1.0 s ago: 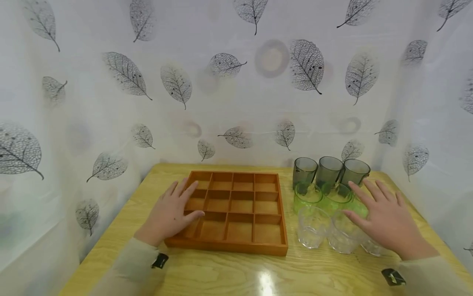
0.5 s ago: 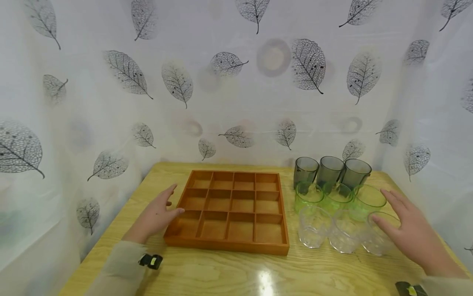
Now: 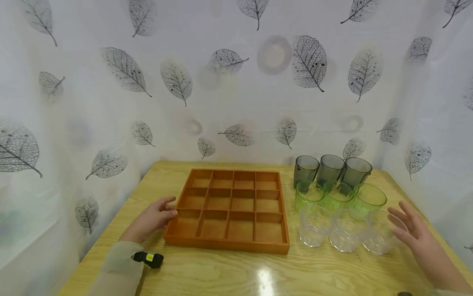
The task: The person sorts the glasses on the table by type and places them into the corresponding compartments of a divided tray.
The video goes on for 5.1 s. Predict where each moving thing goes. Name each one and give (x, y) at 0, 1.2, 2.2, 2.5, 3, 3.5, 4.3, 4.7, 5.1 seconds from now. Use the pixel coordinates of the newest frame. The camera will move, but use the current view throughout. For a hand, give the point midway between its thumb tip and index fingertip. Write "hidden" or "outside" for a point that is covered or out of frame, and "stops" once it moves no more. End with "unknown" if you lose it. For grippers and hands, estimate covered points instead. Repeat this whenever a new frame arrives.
clear glass: (383, 232) (380, 228) (389, 211) (375, 193) (334, 174) (302, 161) (246, 152) (230, 156) (224, 167)
right hand: (397, 214) (389, 225) (400, 204) (385, 187) (343, 166) (307, 151) (247, 141) (232, 147) (226, 160)

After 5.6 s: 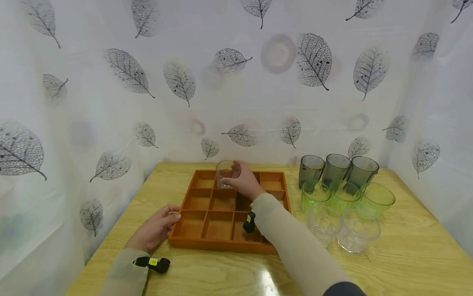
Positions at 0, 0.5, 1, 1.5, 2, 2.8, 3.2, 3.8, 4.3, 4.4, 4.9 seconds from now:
right hand: (227, 170) (227, 173) (228, 171) (229, 167) (233, 158) (252, 144) (270, 146) (318, 165) (364, 188) (371, 193) (371, 210)

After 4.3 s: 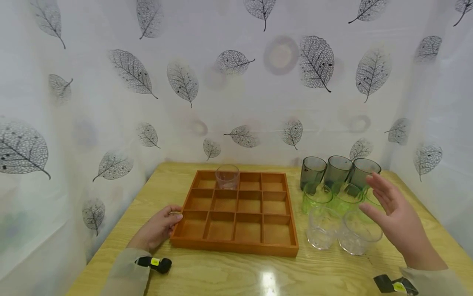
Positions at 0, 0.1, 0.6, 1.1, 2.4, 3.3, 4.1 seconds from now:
clear glass: (358, 232) (358, 232) (358, 232) (362, 234) (360, 233) (361, 235) (371, 223)
right hand: (367, 189) (373, 194) (373, 211) (367, 219) (361, 225) (363, 224) (373, 216)

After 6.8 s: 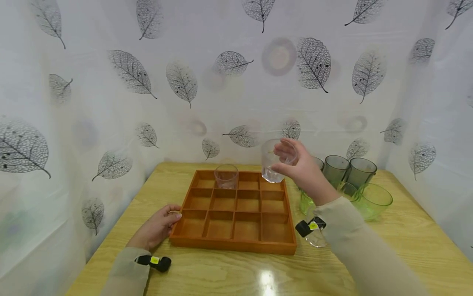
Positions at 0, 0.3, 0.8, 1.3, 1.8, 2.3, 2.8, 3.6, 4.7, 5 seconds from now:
clear glass: (277, 161) (265, 158) (257, 161) (251, 167) (252, 173) (251, 176) stops
right hand: (276, 152) (264, 149) (255, 151) (251, 158) (252, 164) (251, 169) (250, 172) (251, 168) (256, 152) (260, 150)

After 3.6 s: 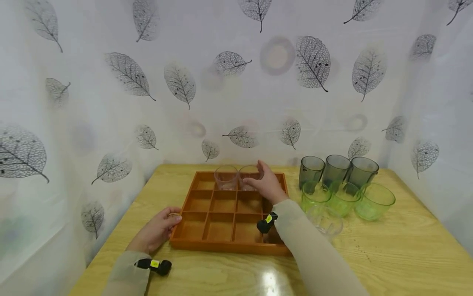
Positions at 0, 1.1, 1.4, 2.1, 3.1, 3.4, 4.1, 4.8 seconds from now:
right hand: (251, 169) (256, 153) (259, 151) (279, 153) (316, 173) (328, 183) (336, 201) (332, 217)

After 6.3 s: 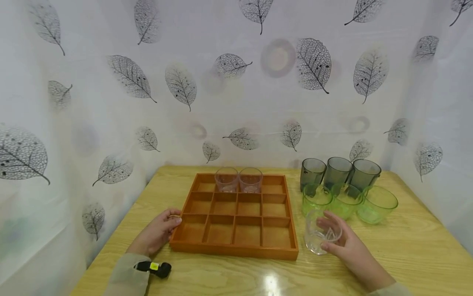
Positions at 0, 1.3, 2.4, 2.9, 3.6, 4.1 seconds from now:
clear glass: (321, 233) (317, 233) (311, 202) (303, 190) (291, 177) (280, 169)
right hand: (323, 227) (318, 226) (314, 195) (306, 182) (294, 168) (283, 160)

